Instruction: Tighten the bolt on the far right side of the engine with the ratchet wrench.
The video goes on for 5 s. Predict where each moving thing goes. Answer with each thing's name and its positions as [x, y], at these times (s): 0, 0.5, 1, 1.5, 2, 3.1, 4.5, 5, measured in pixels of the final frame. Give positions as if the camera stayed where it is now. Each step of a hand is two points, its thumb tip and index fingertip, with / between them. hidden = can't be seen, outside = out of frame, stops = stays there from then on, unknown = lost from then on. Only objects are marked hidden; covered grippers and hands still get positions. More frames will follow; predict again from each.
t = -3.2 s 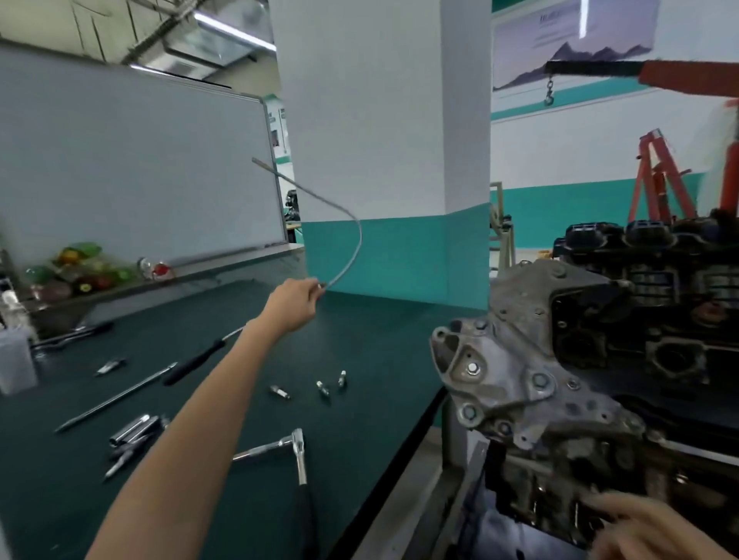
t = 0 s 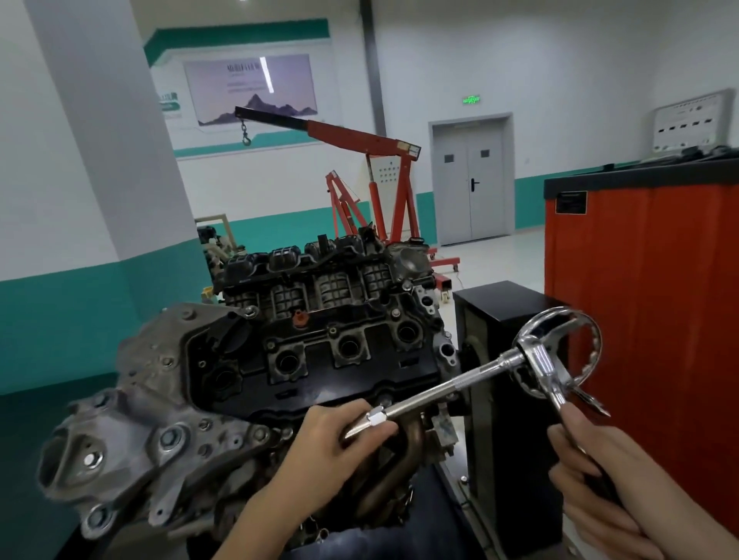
ratchet wrench with extension: hidden hidden [565, 406] [535, 431] [551, 401] hidden hidden hidden
left hand: [394, 423]/[370, 447] [403, 442]/[392, 474] [428, 359]/[422, 381] [457, 340]/[465, 341] [442, 323]/[446, 324] [429, 319]/[442, 313] [422, 315]/[435, 321] [428, 312]/[417, 329]

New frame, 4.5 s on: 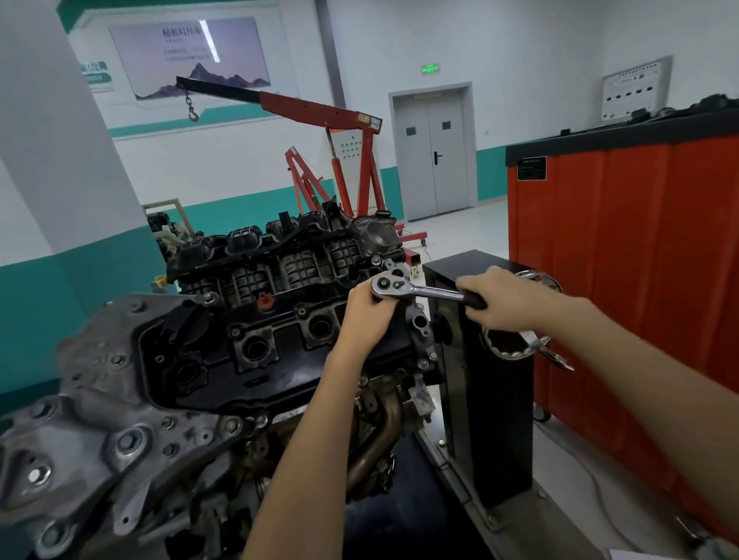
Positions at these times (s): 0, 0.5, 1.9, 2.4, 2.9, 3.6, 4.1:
left hand: [393, 288]/[406, 293] [399, 284]/[388, 302] [399, 289]/[395, 305] [402, 293]/[413, 300] [392, 292]/[407, 290] [391, 286]/[406, 294] [405, 284]/[396, 305]
right hand: [462, 310]/[466, 307] [423, 380]/[419, 374] [409, 391]/[406, 379] [390, 394]/[392, 386] [460, 322]/[456, 318] [462, 316]/[458, 307] [451, 367]/[443, 358]

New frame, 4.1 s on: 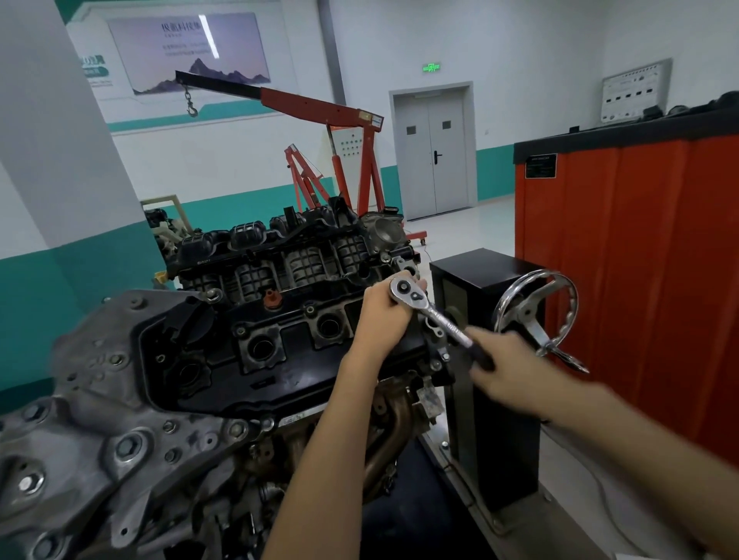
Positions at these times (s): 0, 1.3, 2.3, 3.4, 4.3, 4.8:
left hand: [421, 282]/[413, 303] [414, 279]/[397, 300] [416, 295]/[412, 309] [422, 280]/[404, 302] stops
right hand: [469, 369]/[462, 360] [386, 401]/[386, 394] [489, 344]/[482, 334] [407, 405]/[409, 398] [427, 398]/[421, 389] [432, 400]/[429, 391]

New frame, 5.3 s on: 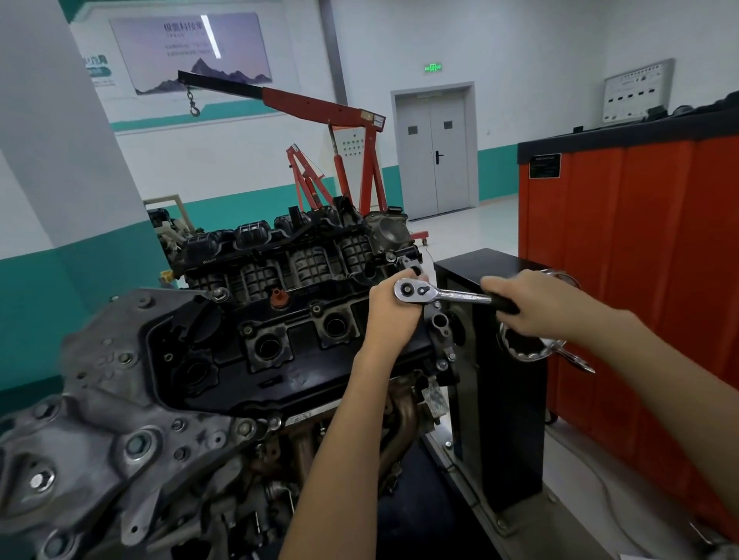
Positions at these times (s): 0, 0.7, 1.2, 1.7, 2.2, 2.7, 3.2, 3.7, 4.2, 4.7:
right hand: [494, 309]/[492, 300] [499, 315]/[496, 307] [448, 402]/[439, 389] [427, 403]/[428, 392] [487, 318]/[483, 312] [485, 360]/[470, 341] [408, 408]/[402, 389] [481, 352]/[479, 343] [498, 338]/[486, 327] [410, 402]/[404, 388]

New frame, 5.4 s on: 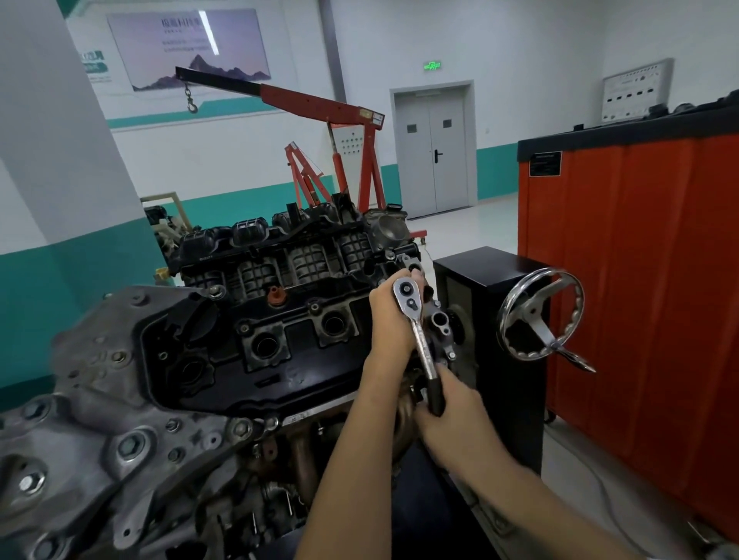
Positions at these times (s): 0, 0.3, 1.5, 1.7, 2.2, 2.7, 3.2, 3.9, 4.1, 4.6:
left hand: [418, 273]/[407, 297] [435, 279]/[421, 307] [430, 277]/[415, 301] [429, 278]/[425, 303] [427, 274]/[410, 297] [424, 275]/[420, 303] [425, 285]/[435, 298] [422, 294]/[443, 294] [423, 278]/[427, 300] [422, 290]/[433, 302]
right hand: [420, 406]/[413, 396] [504, 321]/[500, 317] [430, 391]/[444, 402] [486, 317]/[501, 319] [413, 395]/[418, 400] [447, 380]/[452, 383] [490, 318]/[499, 316] [495, 330]/[496, 331] [469, 360]/[477, 361] [491, 340]/[489, 337]

